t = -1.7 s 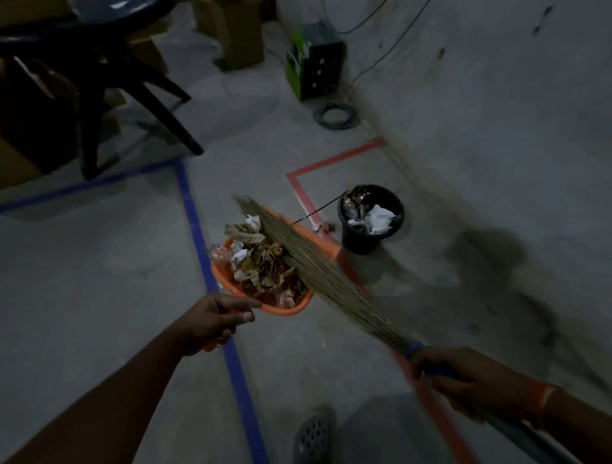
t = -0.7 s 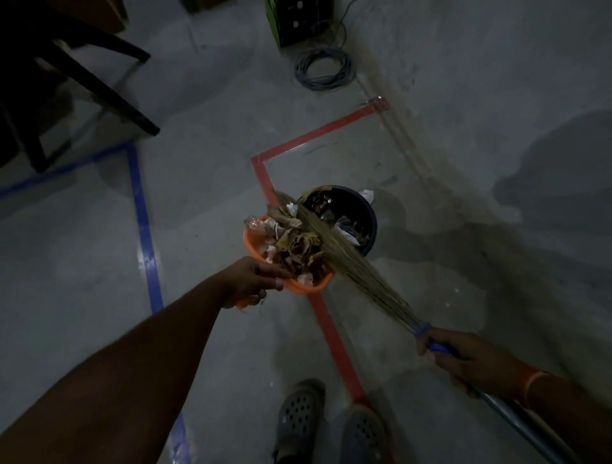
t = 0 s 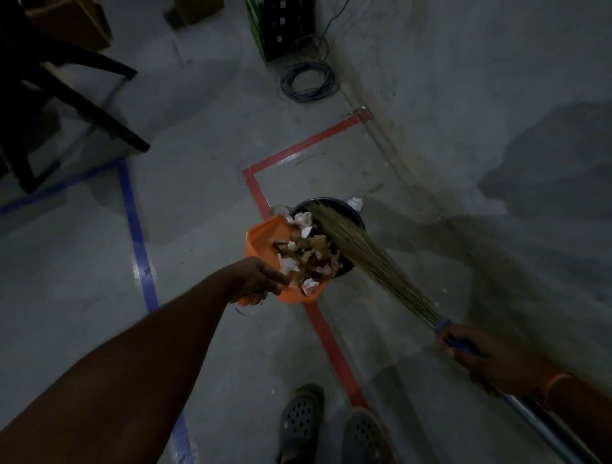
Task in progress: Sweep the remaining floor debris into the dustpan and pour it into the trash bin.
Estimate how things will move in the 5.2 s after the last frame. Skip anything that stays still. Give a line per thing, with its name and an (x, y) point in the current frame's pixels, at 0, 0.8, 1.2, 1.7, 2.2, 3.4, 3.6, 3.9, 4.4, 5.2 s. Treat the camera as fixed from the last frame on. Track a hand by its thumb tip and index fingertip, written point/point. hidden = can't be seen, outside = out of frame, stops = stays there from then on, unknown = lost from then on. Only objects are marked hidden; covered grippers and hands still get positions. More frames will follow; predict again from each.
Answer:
orange plastic dustpan: (283, 258) (276, 240) (266, 238) (260, 235) (267, 236) (164, 153) (138, 141) (136, 120) (141, 113) (100, 181)
straw broom with grey and blue handle: (426, 312) (445, 324) (447, 332) (444, 341) (446, 344) (307, 224) (273, 208) (267, 191) (256, 196) (180, 257)
heap of paper and cardboard scraps: (306, 252) (320, 240) stops
left hand: (278, 290)/(287, 281) (276, 266)/(283, 261) (269, 265)/(261, 267) (267, 282)/(273, 274) (277, 268)/(277, 262) (155, 198)/(165, 191) (122, 183)/(134, 178) (118, 159)/(129, 155) (124, 143)/(135, 141) (80, 213)/(94, 211)
right hand: (450, 349)/(441, 349) (468, 364)/(461, 363) (471, 374)/(463, 375) (471, 386)/(462, 385) (465, 385)/(456, 386) (309, 215)/(301, 209) (280, 190)/(270, 184) (279, 166)/(267, 160) (264, 167)/(256, 169) (177, 257)/(175, 254)

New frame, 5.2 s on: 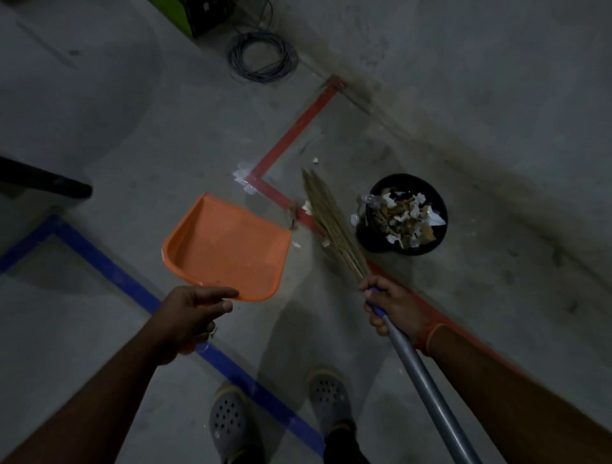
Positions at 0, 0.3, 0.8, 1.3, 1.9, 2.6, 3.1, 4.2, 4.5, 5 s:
orange plastic dustpan: (227, 251) (244, 247) (253, 285) (283, 356) (315, 394) (337, 372) (312, 380) (285, 384) (273, 458) outside
straw broom with grey and blue handle: (373, 292) (381, 254) (366, 252) (417, 339) (413, 335) (447, 347) (434, 339) (384, 270) (381, 337) outside
crumpled brown paper scrap: (292, 216) (292, 216) (292, 216) (292, 216) (292, 216) (292, 216) (292, 216) (292, 216) (252, 267) (218, 364)
left hand: (231, 304)/(238, 293) (252, 298)/(259, 287) (269, 332)/(271, 318) (302, 412)/(303, 394) (340, 445)/(339, 428) (360, 421)/(360, 405) (339, 426)/(338, 409) (323, 423)/(316, 407) outside outside
right hand: (366, 294)/(362, 292) (371, 247)/(366, 249) (377, 270)/(377, 275) (421, 355)/(416, 357) (408, 343)/(410, 350) (452, 357)/(448, 361) (436, 346)/(430, 350) (381, 275)/(381, 280) (393, 345)/(389, 351) outside

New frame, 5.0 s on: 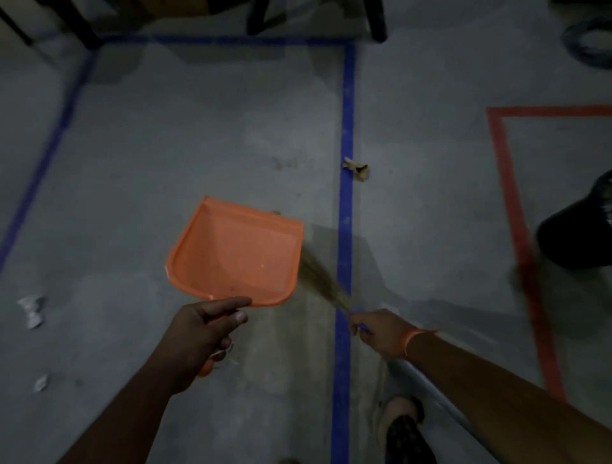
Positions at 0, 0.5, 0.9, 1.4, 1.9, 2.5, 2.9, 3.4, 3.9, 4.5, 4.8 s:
orange plastic dustpan: (236, 255) (78, 367) (108, 377) (110, 430) outside outside outside outside outside outside outside
straw broom with grey and blue handle: (356, 318) (327, 305) (405, 255) (345, 283) (255, 384) outside outside outside outside outside outside
flat cardboard piece: hidden outside outside outside outside outside outside outside outside (26, 343) (91, 331)
crumpled brown paper scrap: (357, 169) (357, 169) (357, 169) (267, 192) (128, 293) (100, 284) stops
left hand: (244, 316)/(251, 300) (103, 435)/(110, 414) (138, 441)/(141, 420) outside/(155, 460) outside outside outside outside outside outside outside
right hand: (362, 332)/(357, 333) (334, 321)/(327, 325) (400, 257)/(393, 262) (348, 290)/(346, 294) (262, 396)/(258, 404) outside outside outside outside outside outside

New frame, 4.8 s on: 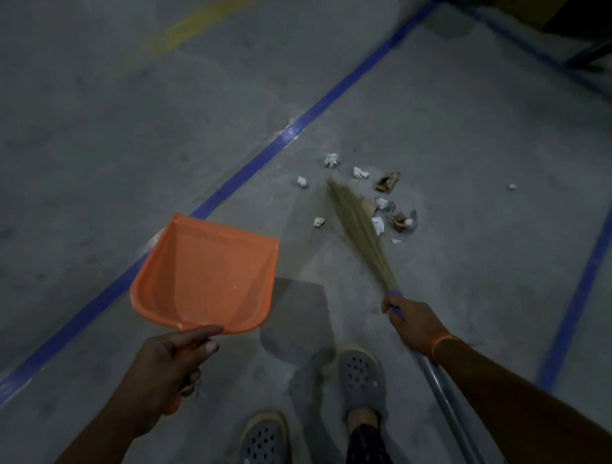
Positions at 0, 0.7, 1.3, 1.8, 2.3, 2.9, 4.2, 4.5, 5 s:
orange plastic dustpan: (207, 276) (218, 268) (253, 247) (403, 204) (434, 213) (371, 224) (338, 240) (332, 249) (313, 257)
straw broom with grey and blue handle: (396, 297) (363, 289) (434, 285) (607, 256) (595, 263) (540, 225) (512, 241) (515, 237) (510, 258)
left hand: (214, 344)/(220, 327) (224, 337)/(232, 321) (261, 315)/(268, 300) (405, 261)/(413, 247) (442, 263)/(446, 251) (386, 272)/(386, 259) (340, 272)/(342, 262) (335, 282)/(336, 272) (315, 294)/(318, 283)
right hand: (394, 313)/(389, 314) (360, 306)/(354, 305) (431, 295)/(427, 298) (598, 259)/(592, 258) (591, 266)/(585, 267) (544, 239)/(539, 241) (522, 256)/(518, 258) (520, 248)/(515, 251) (530, 278)/(521, 279)

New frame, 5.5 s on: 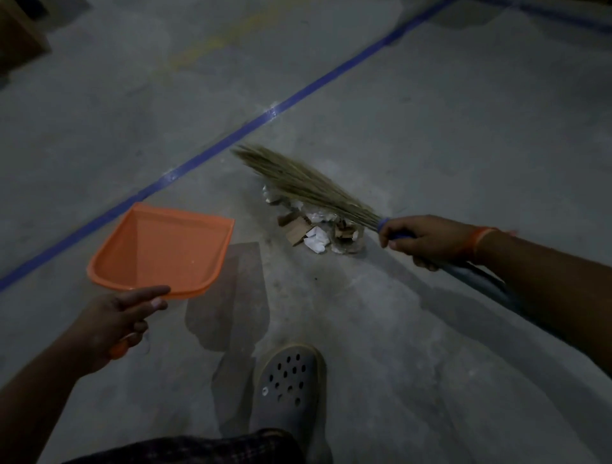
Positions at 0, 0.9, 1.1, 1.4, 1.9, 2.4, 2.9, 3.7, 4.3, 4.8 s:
orange plastic dustpan: (163, 252) (238, 293) (263, 293) (272, 275) (277, 258) (268, 255) (245, 319) (266, 321) (223, 276) (212, 260)
straw broom with grey and blue handle: (382, 226) (496, 280) (473, 293) (458, 296) (443, 320) (442, 315) (497, 325) (407, 412) (387, 294) (358, 280)
flat cardboard piece: (295, 229) (295, 229) (295, 229) (295, 229) (280, 240) (265, 255) (242, 316) (255, 302) (221, 271) (217, 253)
crumpled brown paper scrap: (339, 174) (339, 174) (339, 174) (330, 196) (277, 212) (255, 225) (243, 282) (246, 270) (218, 246) (217, 234)
left hand: (158, 303)/(167, 289) (200, 342)/(213, 331) (233, 345)/(240, 332) (243, 316)/(253, 306) (251, 291)/(264, 283) (245, 299)/(258, 289) (217, 381)/(222, 364) (240, 376)/(251, 348) (202, 322)/(213, 312) (197, 296)/(208, 285)
right hand: (395, 243)/(386, 248) (520, 312)/(509, 315) (487, 318)/(478, 321) (466, 320)/(459, 323) (460, 350)/(449, 350) (463, 354)/(453, 355) (533, 381)/(520, 382) outside (396, 320)/(387, 323) (370, 300)/(363, 307)

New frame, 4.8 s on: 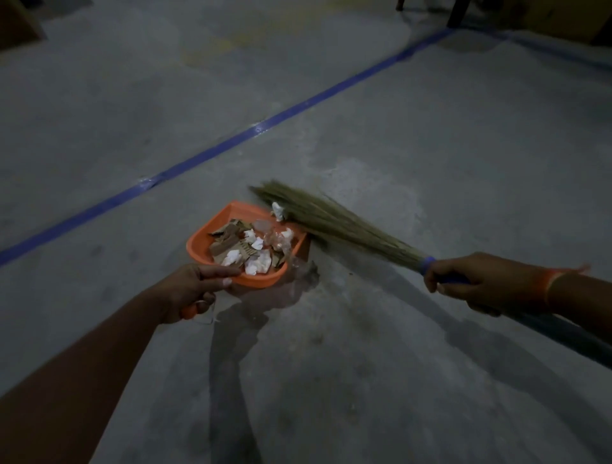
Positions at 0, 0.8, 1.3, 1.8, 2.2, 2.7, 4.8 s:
orange plastic dustpan: (246, 246) (342, 199) outside hidden hidden hidden hidden
straw broom with grey and blue handle: (426, 264) (585, 351) hidden hidden hidden hidden hidden
flat cardboard piece: (232, 249) (386, 187) hidden hidden hidden hidden hidden
crumpled brown paper scrap: (228, 231) (308, 188) outside hidden hidden hidden hidden
left hand: (228, 285)/(240, 274) (324, 243)/(339, 233) outside unknown
right hand: (440, 286)/(434, 293) outside unknown

